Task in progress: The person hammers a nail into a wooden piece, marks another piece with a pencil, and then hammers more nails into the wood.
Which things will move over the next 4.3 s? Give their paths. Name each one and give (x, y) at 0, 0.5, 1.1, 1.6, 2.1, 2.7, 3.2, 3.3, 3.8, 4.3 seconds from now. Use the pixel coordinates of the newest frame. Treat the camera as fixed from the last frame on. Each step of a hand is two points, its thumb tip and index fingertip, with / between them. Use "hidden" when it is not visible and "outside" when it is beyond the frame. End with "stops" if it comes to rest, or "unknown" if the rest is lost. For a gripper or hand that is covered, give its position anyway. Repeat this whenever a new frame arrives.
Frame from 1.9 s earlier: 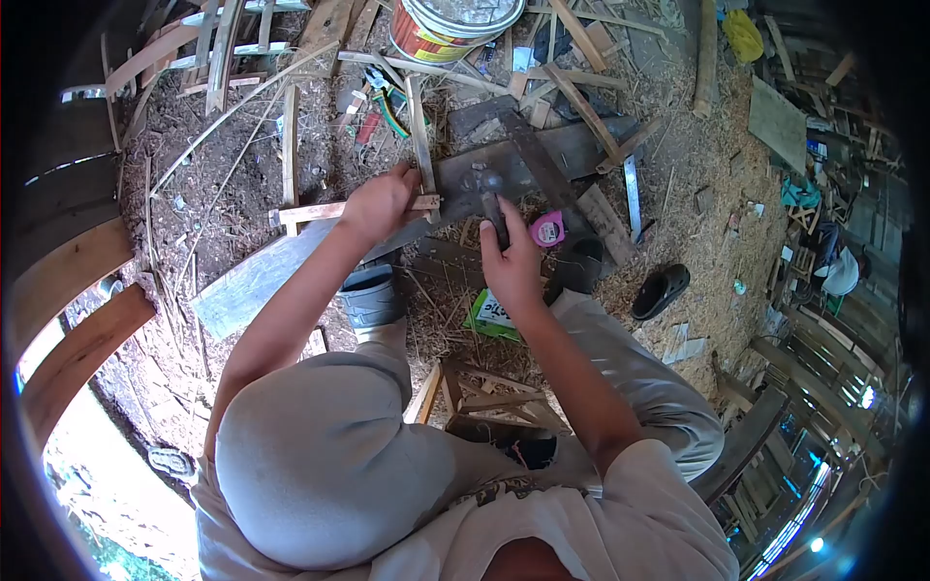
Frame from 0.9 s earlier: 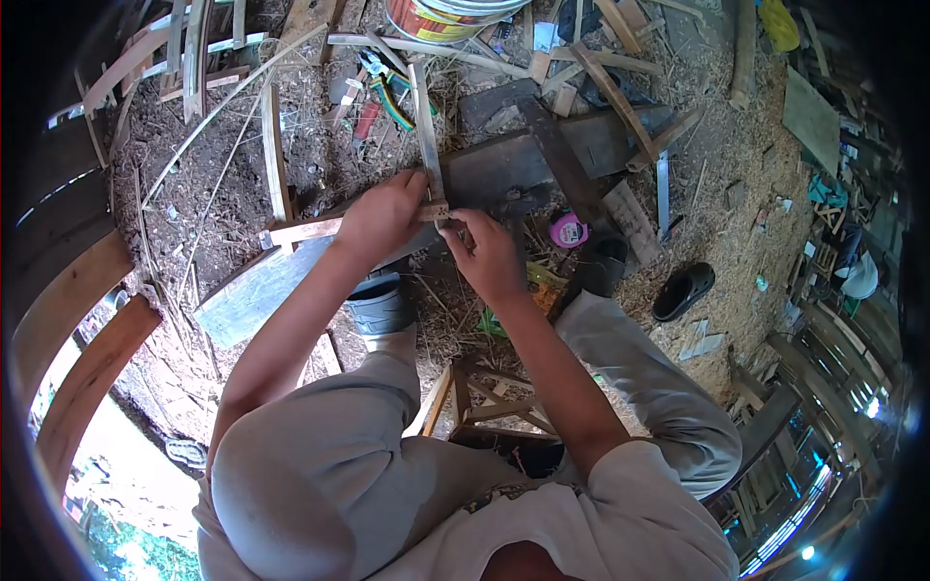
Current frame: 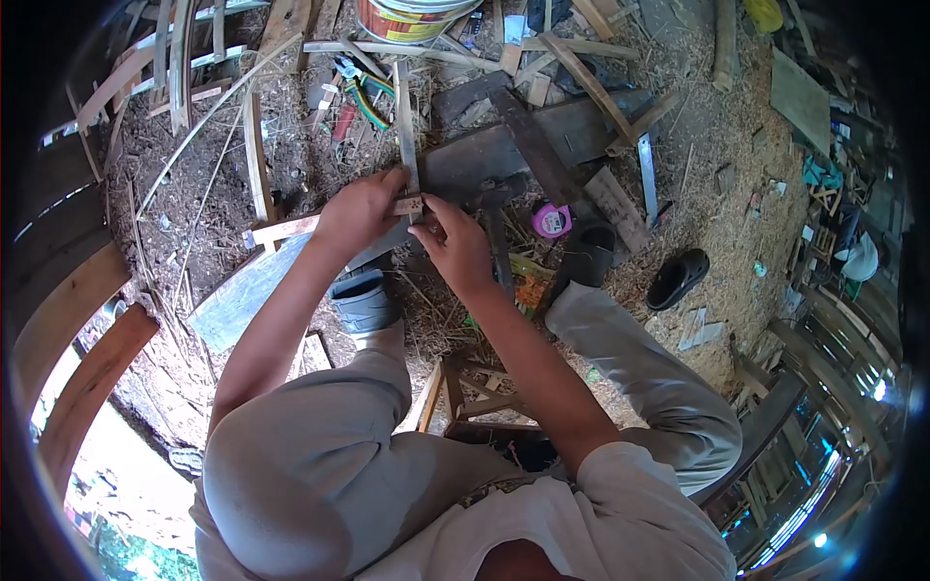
claw hammer with dark handle: (496, 222) (496, 222) (496, 222) (496, 222) (496, 222) (496, 222) (494, 229) (497, 229) (496, 224) (515, 211)
left hand: (395, 215)/(402, 175) (396, 218)/(405, 180) (393, 218)/(410, 177) (394, 219)/(410, 179) (395, 217)/(408, 181) (398, 216)/(404, 185) (397, 215)/(387, 199) (398, 215)/(385, 201) stops
right hand: (413, 230)/(425, 199) (412, 232)/(423, 197) (414, 231)/(422, 197) (420, 212)/(425, 197) (422, 212)/(425, 198) (420, 214)/(424, 199) (488, 244)/(507, 224) (489, 246)/(515, 228) (481, 245)/(497, 244) (510, 224)/(493, 231)

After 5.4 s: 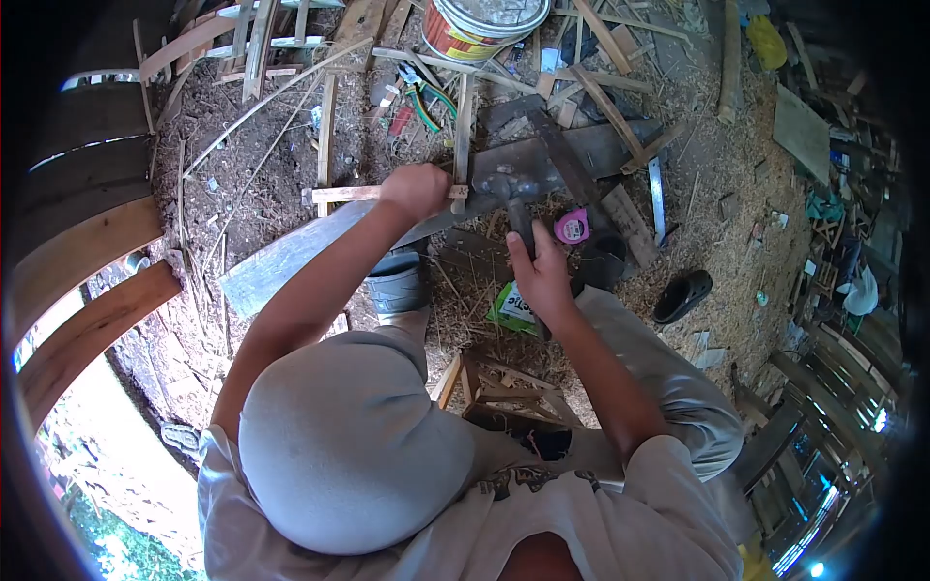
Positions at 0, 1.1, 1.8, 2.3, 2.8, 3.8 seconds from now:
claw hammer with dark handle: (519, 215) (515, 211) (535, 200) (522, 213) (504, 225) (547, 210)
right hand: (510, 236)/(517, 240) (504, 235)/(514, 228) (519, 229)/(525, 228) (510, 238)/(517, 231) (497, 244)/(508, 239) (519, 228)/(522, 217)

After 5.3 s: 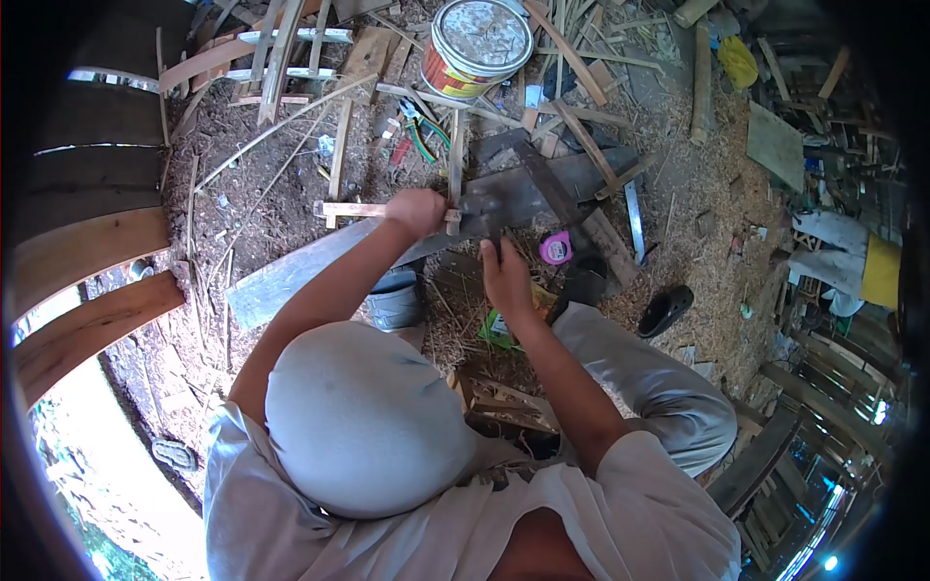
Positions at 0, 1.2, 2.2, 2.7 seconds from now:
right hand: (485, 242)/(490, 248) (481, 245)/(490, 241) (481, 252)/(490, 248) (509, 259)/(520, 254)

